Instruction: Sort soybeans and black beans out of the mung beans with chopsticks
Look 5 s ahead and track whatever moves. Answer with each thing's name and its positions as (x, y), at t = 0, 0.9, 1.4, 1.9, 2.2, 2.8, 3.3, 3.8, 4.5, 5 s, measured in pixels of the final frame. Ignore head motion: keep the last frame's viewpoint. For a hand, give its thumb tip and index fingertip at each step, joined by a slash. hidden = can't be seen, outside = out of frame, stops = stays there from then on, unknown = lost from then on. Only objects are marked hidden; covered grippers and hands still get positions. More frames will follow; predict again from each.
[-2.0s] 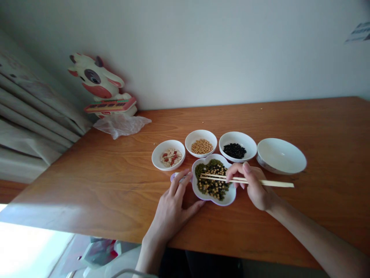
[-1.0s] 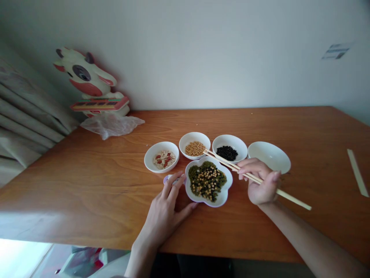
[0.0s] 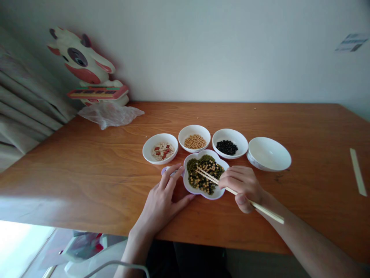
pair of wooden chopsticks: (238, 195) (242, 192) (236, 175) (237, 171) (236, 172) (235, 175) (233, 175) (237, 189) (237, 186) (237, 185)
right hand: (236, 200)/(221, 193) (247, 197)/(222, 188) (241, 174)/(222, 170) (238, 166)/(225, 168) (237, 167)/(225, 167) (232, 170)/(222, 169) (229, 170)/(221, 170) (236, 188)/(222, 187) (234, 179)/(220, 184) (235, 178)/(221, 184)

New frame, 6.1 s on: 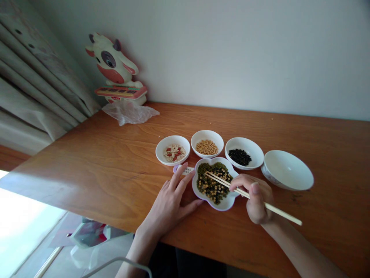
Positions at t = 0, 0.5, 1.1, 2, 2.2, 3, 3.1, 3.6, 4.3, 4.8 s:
pair of wooden chopsticks: (250, 197) (254, 201) (260, 194) (253, 206) (251, 203) (250, 200) (251, 201) (252, 201) (251, 197) (251, 196)
right hand: (252, 187)/(232, 194) (264, 198)/(234, 198) (272, 197)/(240, 184) (258, 211)/(234, 200) (257, 205)/(233, 198) (248, 194)/(232, 197) (249, 195)/(232, 197) (258, 199)/(235, 197) (254, 189)/(235, 195) (247, 184)/(236, 194)

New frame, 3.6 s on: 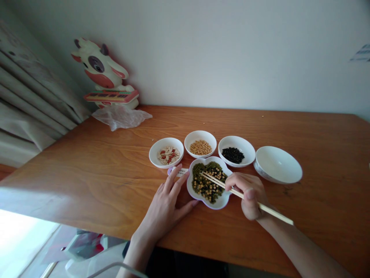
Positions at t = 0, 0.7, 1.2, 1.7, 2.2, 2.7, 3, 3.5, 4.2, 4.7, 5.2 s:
pair of wooden chopsticks: (244, 197) (243, 193) (243, 193) (245, 196) (267, 204) (277, 192) (262, 201) (237, 207) (244, 202) (240, 199) (247, 201)
right hand: (249, 195)/(229, 195) (245, 185)/(229, 193) (238, 181)/(229, 192) (242, 186)/(230, 195) (264, 206)/(243, 193) (278, 194)/(253, 178) (260, 201)/(240, 191) (235, 208)/(222, 203) (244, 200)/(227, 197) (239, 195)/(224, 195) (249, 200)/(229, 197)

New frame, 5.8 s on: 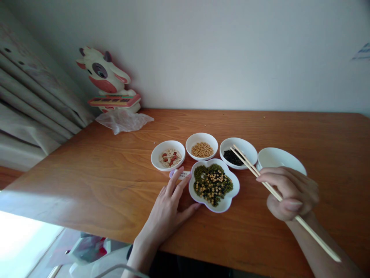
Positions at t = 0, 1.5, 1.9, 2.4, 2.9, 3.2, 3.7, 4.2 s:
pair of wooden chopsticks: (280, 198) (240, 203) (241, 205) (240, 206) (240, 207) (241, 207) (240, 206) (255, 201)
right hand: (287, 203)/(254, 181) (234, 194)/(224, 203) (241, 200)/(224, 204) (237, 203)/(224, 206) (240, 204)/(224, 206) (241, 205)/(224, 206) (239, 202)/(224, 206) (267, 201)/(234, 196)

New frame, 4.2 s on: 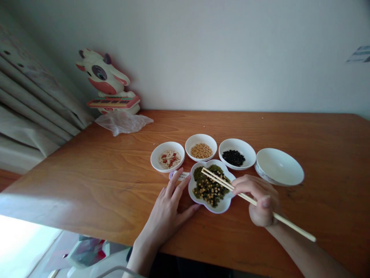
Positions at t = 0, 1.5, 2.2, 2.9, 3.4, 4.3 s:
pair of wooden chopsticks: (254, 202) (238, 200) (240, 201) (239, 200) (239, 200) (275, 198)
right hand: (264, 201)/(233, 196) (239, 196)/(223, 200) (245, 198)/(225, 202) (243, 192)/(225, 201) (244, 194)/(224, 201) (290, 201)/(250, 187)

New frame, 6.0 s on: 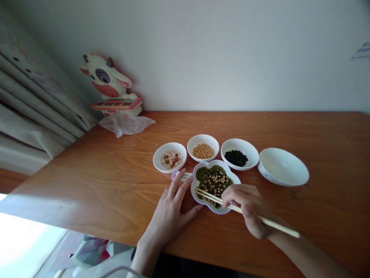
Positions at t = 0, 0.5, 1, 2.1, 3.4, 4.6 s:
pair of wooden chopsticks: (244, 211) (245, 210) (244, 210) (248, 210) (259, 186) (255, 198)
right hand: (245, 210)/(227, 211) (248, 207)/(228, 210) (246, 207)/(228, 210) (254, 208)/(230, 211) (269, 180)/(240, 181) (257, 187)/(238, 196)

